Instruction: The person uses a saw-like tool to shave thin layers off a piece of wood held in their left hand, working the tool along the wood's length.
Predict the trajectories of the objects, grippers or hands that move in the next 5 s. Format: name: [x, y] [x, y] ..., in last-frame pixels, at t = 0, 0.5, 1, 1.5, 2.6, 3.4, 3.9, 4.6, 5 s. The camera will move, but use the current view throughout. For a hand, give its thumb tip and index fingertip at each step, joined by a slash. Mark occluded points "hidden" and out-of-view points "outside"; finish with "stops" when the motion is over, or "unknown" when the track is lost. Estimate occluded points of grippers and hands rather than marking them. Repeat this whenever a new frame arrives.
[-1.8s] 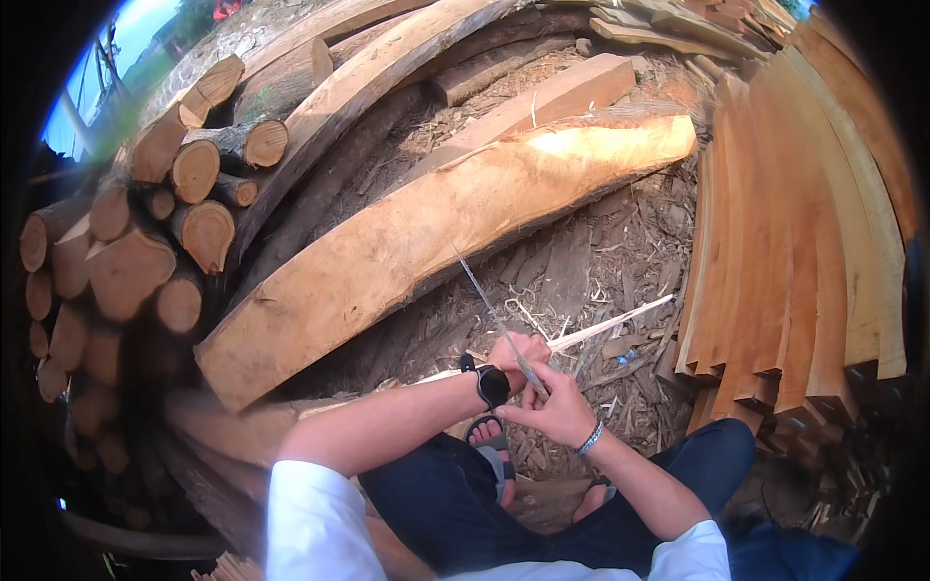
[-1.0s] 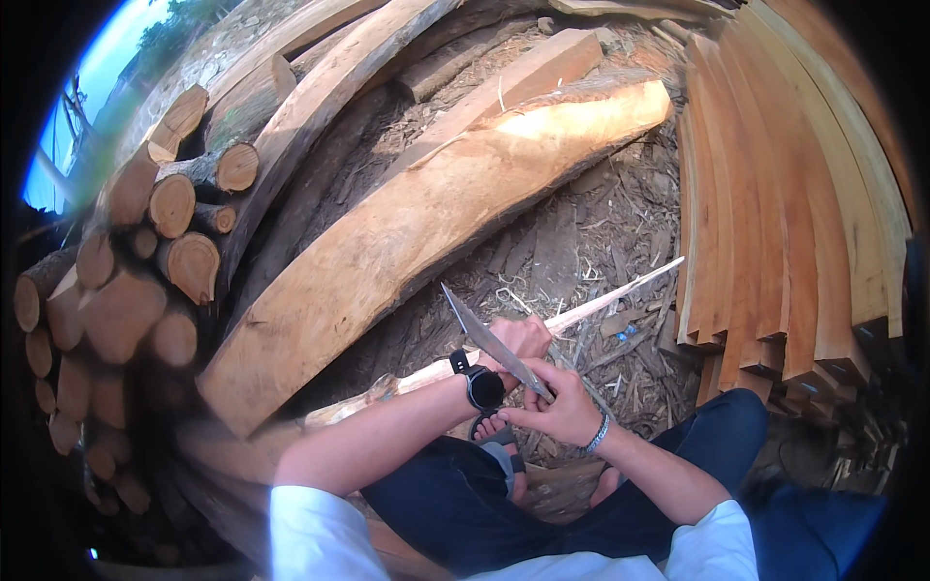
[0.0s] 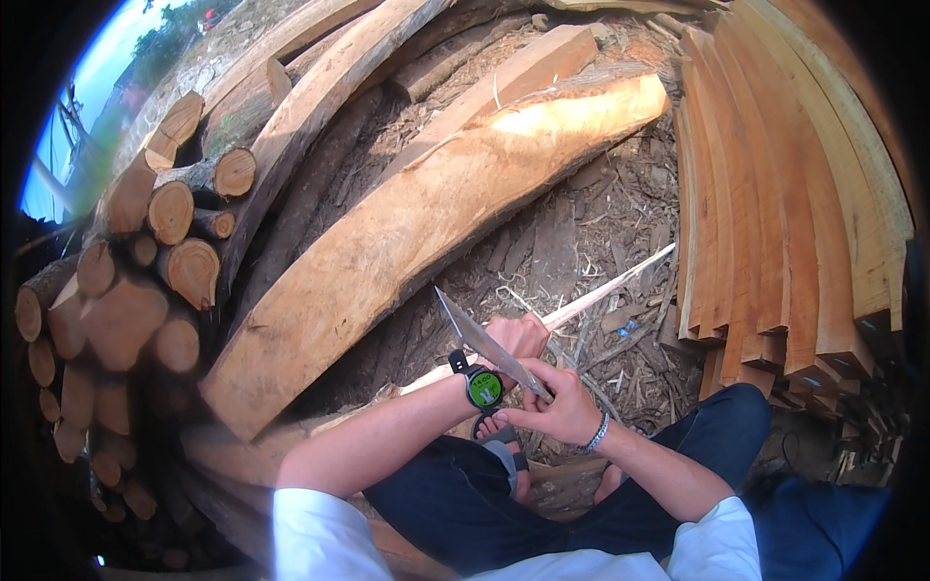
hand saw with wooden handle: [529, 379] [608, 301] [605, 291] [550, 289] [594, 271] [547, 296] [592, 264] [575, 274] [588, 275]
pale tapered wooden stick: [532, 331] [515, 315] [517, 341] [522, 335] [529, 328] [458, 291] [468, 299] [454, 310] [452, 313]
left hand: [533, 337]/[521, 336] [506, 324]/[491, 328] [513, 348]/[490, 352] [498, 371]/[502, 358] [510, 334]/[502, 364] [462, 293]/[441, 318] [471, 304]/[440, 327] [456, 319]/[426, 337] [453, 319]/[421, 333]
right hand: [502, 417]/[506, 372] [560, 331]/[572, 323] [570, 305]/[579, 301] [552, 309]/[562, 304] [580, 290]/[600, 267] [549, 307]/[566, 296] [592, 275]/[608, 281] [581, 285]/[594, 295] [590, 284]/[600, 294]

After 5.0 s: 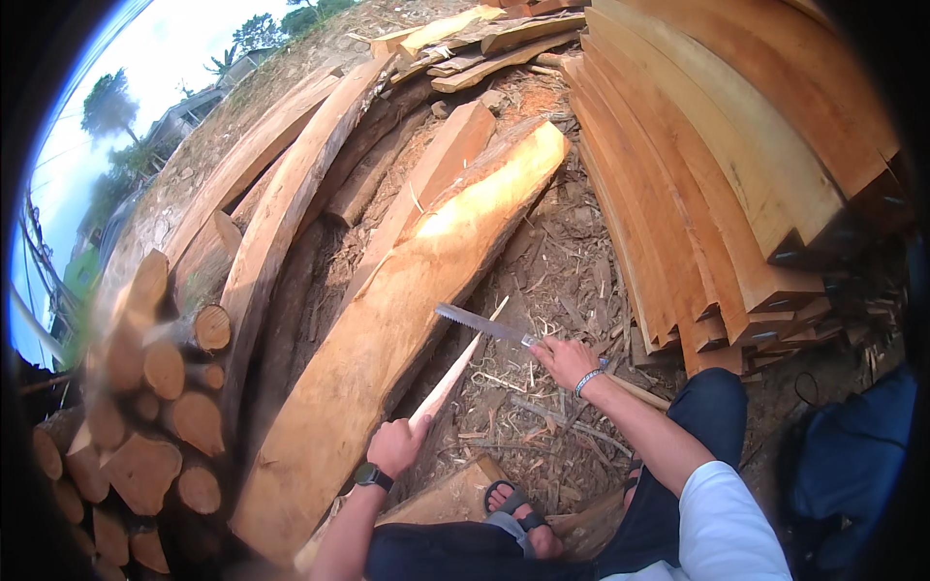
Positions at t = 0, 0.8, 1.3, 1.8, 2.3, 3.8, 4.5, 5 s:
hand saw with wooden handle: [529, 341] [525, 344] [505, 371] [522, 344] [495, 374] [475, 348] [479, 366] [494, 336]
pale tapered wooden stick: [426, 413] [423, 411] [422, 408] [421, 409] [427, 399] [410, 384] [403, 397] [416, 397]
left hand: [426, 418]/[406, 437] [427, 417]/[405, 435] [426, 414]/[405, 434] [428, 413]/[405, 433] [433, 401]/[412, 422] [415, 389]/[406, 414] [410, 407]/[394, 435] [422, 402]/[408, 431]
right hand: [531, 349]/[547, 352] [527, 351]/[544, 357] [510, 378]/[530, 378] [522, 357]/[542, 362] [501, 380]/[525, 382] [480, 357]/[514, 350] [479, 382]/[512, 372] [494, 356]/[525, 354]

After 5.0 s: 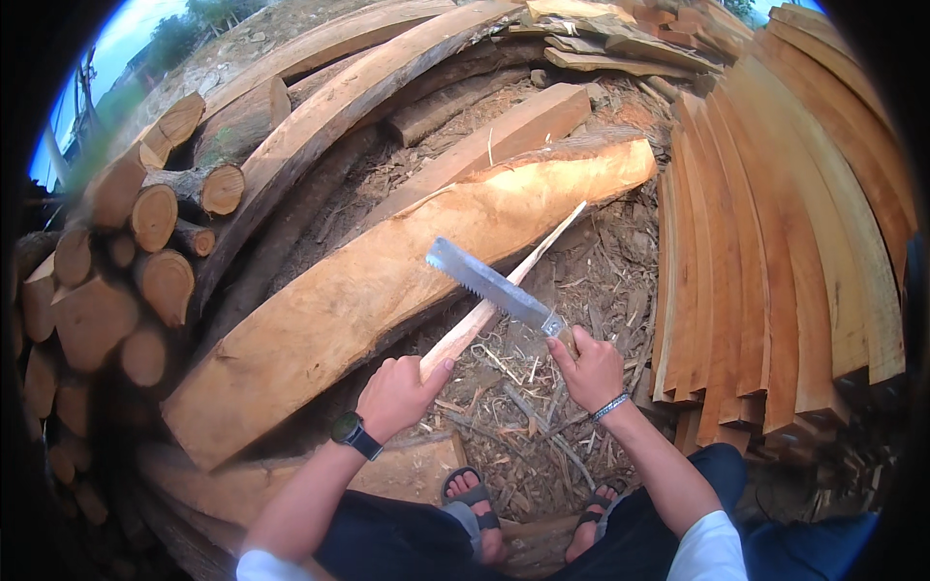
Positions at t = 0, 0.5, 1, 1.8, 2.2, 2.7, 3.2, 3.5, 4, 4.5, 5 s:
hand saw with wooden handle: [552, 324] [531, 352] [560, 329] [574, 317] [548, 347] [576, 310] [576, 308] [581, 303] [562, 317] [583, 300] [601, 287]
right hand: [546, 345]/[573, 356] [538, 359]/[568, 370] [554, 345]/[575, 359] [562, 339]/[585, 355] [552, 354]/[578, 364] [565, 335]/[589, 349] [571, 326]/[591, 344] [577, 318]/[593, 339] [570, 324]/[590, 344] [587, 306]/[600, 330] [591, 304]/[604, 330]

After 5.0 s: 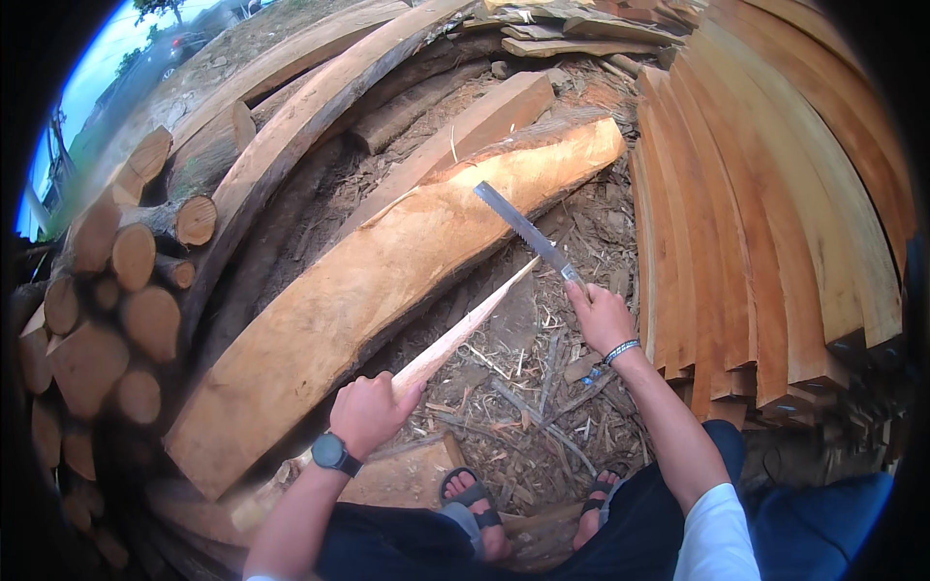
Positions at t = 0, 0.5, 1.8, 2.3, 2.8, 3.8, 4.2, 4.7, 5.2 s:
hand saw with wooden handle: [570, 273] [553, 282] [508, 333] [505, 342] [537, 306] [503, 348] [497, 349] [517, 327] [519, 324]
right hand: [561, 291]/[579, 316] [556, 295]/[575, 318] [515, 345]/[541, 352] [517, 345]/[544, 353] [524, 332]/[550, 345] [509, 356]/[535, 366] [508, 354]/[534, 365] [516, 341]/[541, 354] [518, 341]/[544, 352]

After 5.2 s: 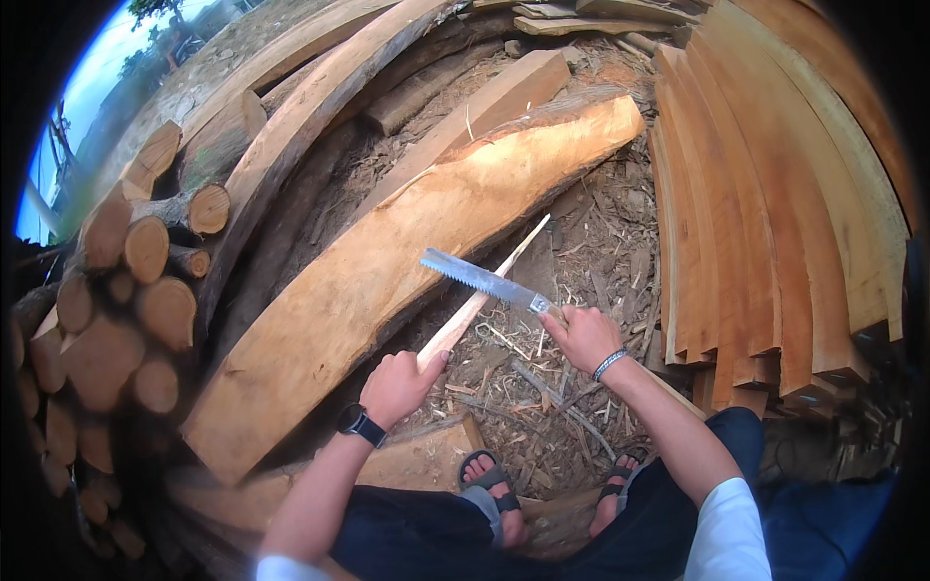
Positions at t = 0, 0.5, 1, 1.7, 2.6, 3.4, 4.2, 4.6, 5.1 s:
hand saw with wooden handle: [541, 305] [520, 334] [524, 322] [514, 340] [516, 348] [552, 301] [512, 340] [539, 313] [550, 290]
pale tapered wooden stick: [434, 350] [435, 351] [441, 346] [441, 351] [440, 359] [449, 356] [440, 350] [461, 343] [511, 352]
left hand: [445, 358]/[411, 384] [447, 359]/[411, 382] [451, 355]/[415, 379] [451, 362]/[416, 386] [451, 364]/[416, 391] [458, 361]/[421, 392] [455, 358]/[418, 380] [470, 354]/[444, 367] [510, 404]/[482, 376]
right hand: [540, 322]/[566, 334] [534, 335]/[560, 346] [527, 338]/[556, 345] [525, 343]/[551, 353] [523, 354]/[553, 361] [545, 320]/[570, 336] [519, 351]/[546, 358] [519, 327]/[545, 327] [534, 303]/[545, 311]

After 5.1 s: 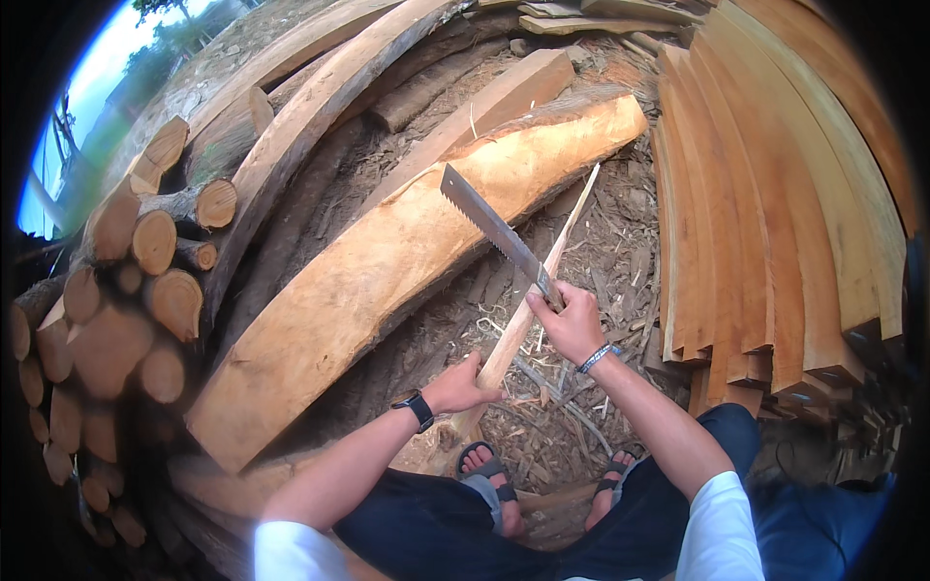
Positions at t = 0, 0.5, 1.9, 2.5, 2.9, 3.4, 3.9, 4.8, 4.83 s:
hand saw with wooden handle: [545, 283] [593, 253] [512, 338] [537, 318] [500, 342] [537, 316] [525, 319] [525, 325] [521, 325]
pale tapered wooden stick: [507, 344] [518, 331] [402, 362] [399, 360] [401, 360] [406, 362] stops
left hand: [506, 395]/[480, 368] [492, 390]/[467, 361] [406, 378]/[369, 389] [407, 376]/[366, 390] [411, 374]/[371, 387] [414, 376]/[372, 390] stops
right hand: [529, 296]/[541, 304] [569, 266]/[578, 283] [528, 335]/[544, 338] [543, 324]/[554, 328] [513, 347]/[530, 348] [537, 325]/[551, 331] stops

